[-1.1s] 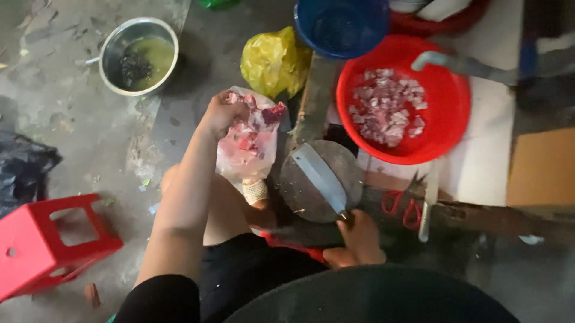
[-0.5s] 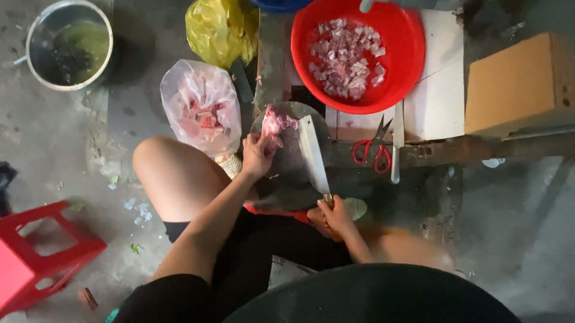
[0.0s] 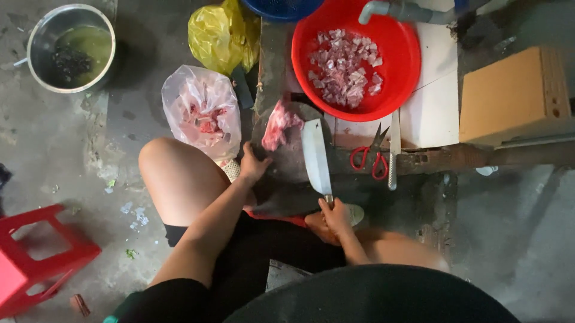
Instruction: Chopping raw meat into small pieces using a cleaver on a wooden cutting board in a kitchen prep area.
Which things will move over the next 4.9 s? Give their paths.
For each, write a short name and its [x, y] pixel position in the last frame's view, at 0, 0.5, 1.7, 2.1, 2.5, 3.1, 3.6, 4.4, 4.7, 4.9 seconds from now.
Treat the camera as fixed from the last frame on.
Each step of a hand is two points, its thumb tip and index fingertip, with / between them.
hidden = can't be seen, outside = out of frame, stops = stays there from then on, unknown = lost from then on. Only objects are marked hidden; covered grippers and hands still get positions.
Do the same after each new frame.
steel cleaver: [317, 160] [323, 156] [490, 192] [309, 137] [316, 153] [358, 175] [356, 167] [315, 156] [338, 116] [444, 135]
large chunk of raw meat: [279, 126] [292, 112] [297, 137] [291, 135] [286, 133] [281, 129] [277, 125] stops
small strip of raw meat: hidden hidden hidden [343, 102] [343, 102] [345, 94] [330, 111] [302, 143] [306, 139] [306, 139]
left hand: [271, 156]/[252, 141] [289, 129]/[281, 116] [291, 149]/[286, 136] [287, 157]/[280, 141] [282, 144]/[273, 125] [336, 96]/[338, 96] [334, 116]/[333, 113] [300, 155]/[296, 139] [299, 151]/[292, 131] [297, 150]/[292, 139]
right hand: [319, 199]/[328, 206] [326, 202]/[333, 205] [381, 160]/[394, 161] [312, 181]/[321, 187] [316, 197]/[323, 209] [359, 210]/[357, 218] [346, 211]/[343, 220] [318, 199]/[327, 206] [334, 185]/[340, 189] [350, 184]/[350, 184]

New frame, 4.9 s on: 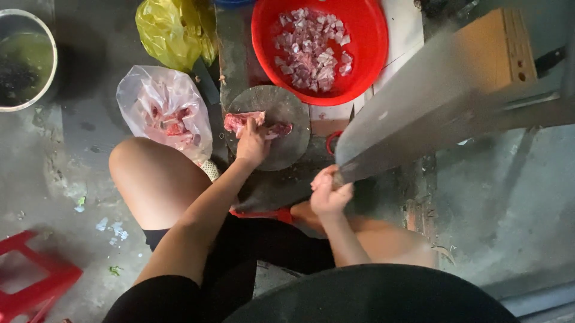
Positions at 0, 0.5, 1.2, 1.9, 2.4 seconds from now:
steel cleaver: [413, 112] [296, 143] [291, 140] [485, 140] [293, 134]
right hand: [324, 174]/[325, 174] [302, 188]/[312, 193] [303, 180]/[310, 190] [360, 166]/[342, 180] [298, 192]/[305, 190]

